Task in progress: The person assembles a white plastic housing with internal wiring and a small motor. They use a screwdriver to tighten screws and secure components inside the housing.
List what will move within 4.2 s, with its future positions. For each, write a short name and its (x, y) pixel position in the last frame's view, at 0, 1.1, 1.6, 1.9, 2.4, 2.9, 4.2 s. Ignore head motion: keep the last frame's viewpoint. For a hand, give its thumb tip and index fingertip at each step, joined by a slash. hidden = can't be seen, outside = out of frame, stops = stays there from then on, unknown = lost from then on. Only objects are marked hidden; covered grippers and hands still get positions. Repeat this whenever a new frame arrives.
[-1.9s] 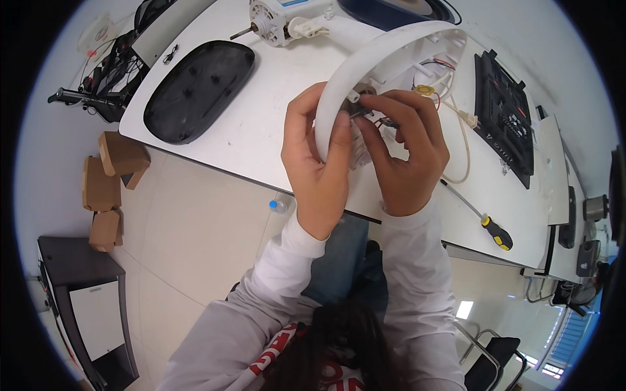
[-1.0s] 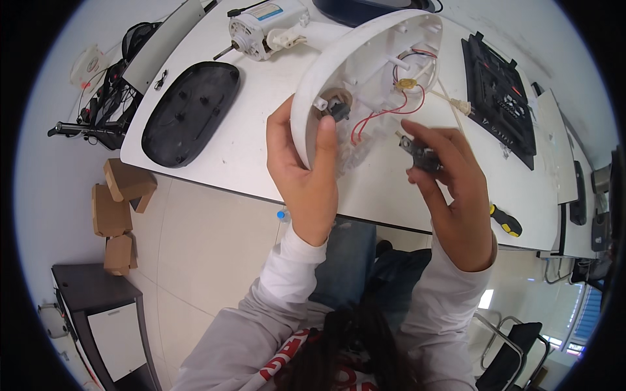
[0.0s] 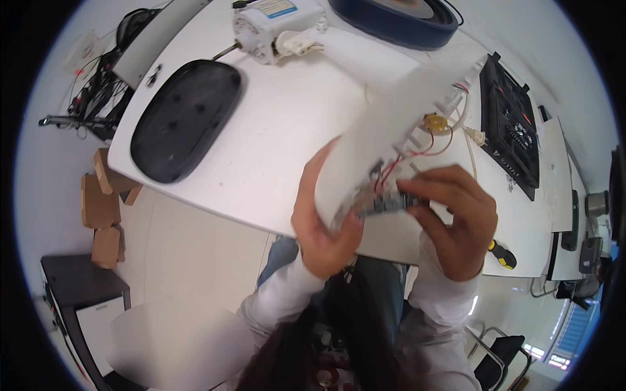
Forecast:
white plastic fan housing with wiring and motor: (396, 137) (404, 114) (391, 96) (389, 101) (398, 98) (398, 100) (400, 108)
dark gray plastic bracket: (389, 203) (373, 145) (371, 150) (369, 147) (370, 143) (367, 139) (374, 146)
left hand: (351, 207)/(324, 154) (358, 176)/(333, 132) (363, 172)/(333, 136) (363, 169)/(332, 138) (364, 167)/(334, 141) (366, 165)/(335, 141) (359, 175)/(337, 138)
right hand: (406, 209)/(409, 178) (407, 141)/(407, 126) (404, 139)/(398, 132) (401, 135)/(405, 110) (401, 131)/(397, 111) (400, 125)/(391, 112) (367, 171)/(392, 128)

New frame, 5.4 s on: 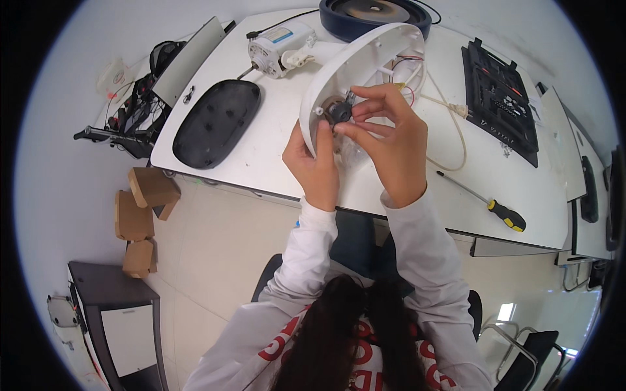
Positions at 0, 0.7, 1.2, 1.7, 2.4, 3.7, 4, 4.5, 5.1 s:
left hand: (324, 122)/(326, 111) (317, 121)/(324, 108) (320, 122)/(325, 108) (325, 121)/(325, 107) (324, 125)/(325, 112) (328, 127)/(326, 111) (329, 127)/(325, 110) (333, 125)/(331, 106) (343, 134)/(329, 110)

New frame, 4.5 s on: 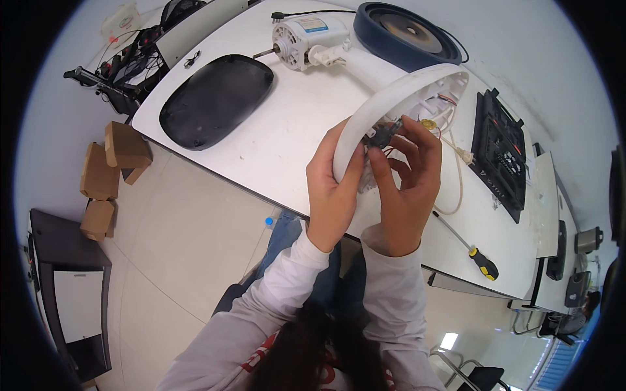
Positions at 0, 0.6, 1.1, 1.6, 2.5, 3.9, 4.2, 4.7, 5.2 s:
dark gray plastic bracket: (381, 137) (381, 138) (375, 138) (375, 135) (359, 128) (370, 137) (375, 137) stops
small silver screw: hidden hidden hidden hidden hidden (479, 165) (401, 140) (396, 121) (396, 121)
left hand: (359, 145)/(359, 123) (368, 158)/(356, 127) (372, 154)/(356, 127) (375, 147)/(354, 125) (366, 140)/(335, 112) (376, 146)/(349, 123) (380, 145)/(355, 122) stops
right hand: (373, 153)/(405, 123) (375, 154)/(404, 121) (384, 159)/(405, 122) (386, 164)/(406, 123) (502, 229)/(507, 219) (484, 171)/(487, 168) (412, 152)/(417, 142) (403, 133)/(410, 125) (399, 131)/(411, 125)

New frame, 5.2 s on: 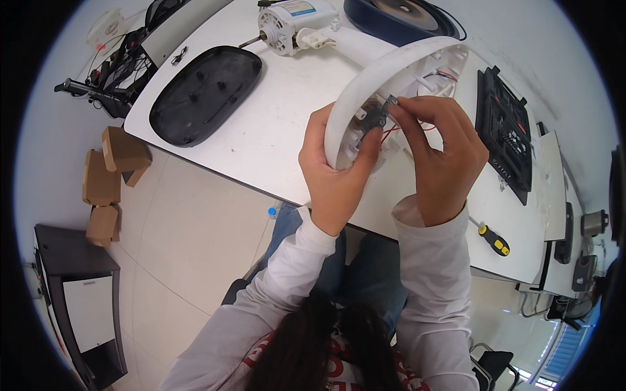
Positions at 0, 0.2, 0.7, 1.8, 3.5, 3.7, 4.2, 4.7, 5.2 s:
small silver screw: hidden hidden hidden hidden (389, 164) (368, 153) (362, 144) stops
left hand: (376, 132)/(351, 104) (376, 133)/(350, 106) (377, 134)/(351, 106) (379, 131)/(350, 106) (355, 147)/(337, 103) (354, 148)/(339, 104) (356, 148)/(341, 107) (354, 148)/(342, 111) (352, 151)/(342, 112)
right hand: (397, 112)/(409, 104) (393, 109)/(409, 99) (397, 115)/(407, 104) (386, 118)/(408, 98) (398, 175)/(407, 167) (376, 164)/(385, 156) (367, 154)/(376, 145) stops

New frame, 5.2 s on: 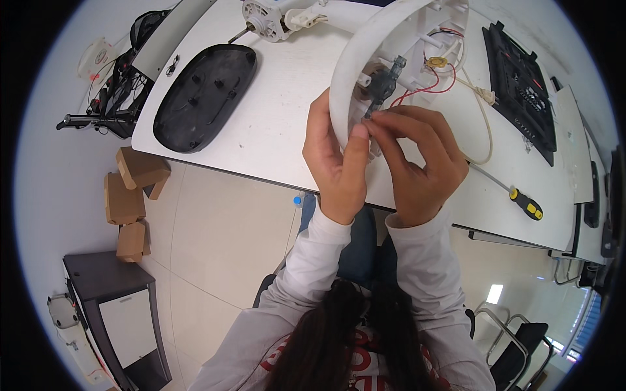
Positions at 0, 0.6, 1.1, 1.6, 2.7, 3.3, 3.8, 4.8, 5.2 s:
dark gray plastic bracket: (383, 85) (384, 84) (386, 86) (388, 85) (396, 88) stops
small silver screw: (401, 62) (402, 61) (403, 63) (406, 61) (412, 60) stops
small silver screw: (369, 117) (370, 116) (372, 116) (370, 114) (383, 115) stops

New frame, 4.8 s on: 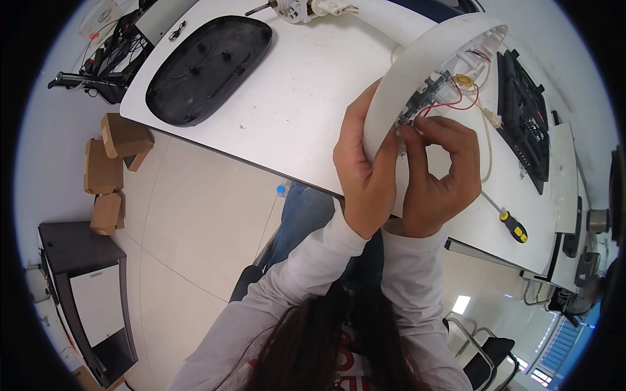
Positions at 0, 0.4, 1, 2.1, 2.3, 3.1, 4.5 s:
dark gray plastic bracket: (423, 97) (422, 98) (420, 97) (401, 100) (413, 100) (406, 105) (416, 99)
small silver screw: (446, 75) (445, 75) (443, 76) (422, 81) (433, 81) (425, 86) (435, 80)
small silver screw: (407, 121) (404, 122) (403, 122) (389, 124) (400, 124) (395, 128) hidden
black and yellow screwdriver: (505, 215) (505, 215) (505, 215) (501, 217) (498, 221) (495, 221) (530, 220)
right hand: (406, 131)/(421, 120) (403, 133)/(417, 124) (402, 132)/(419, 123) (505, 241)/(520, 222) (506, 244)/(517, 224) (486, 253)/(516, 235) (528, 277)/(567, 248)

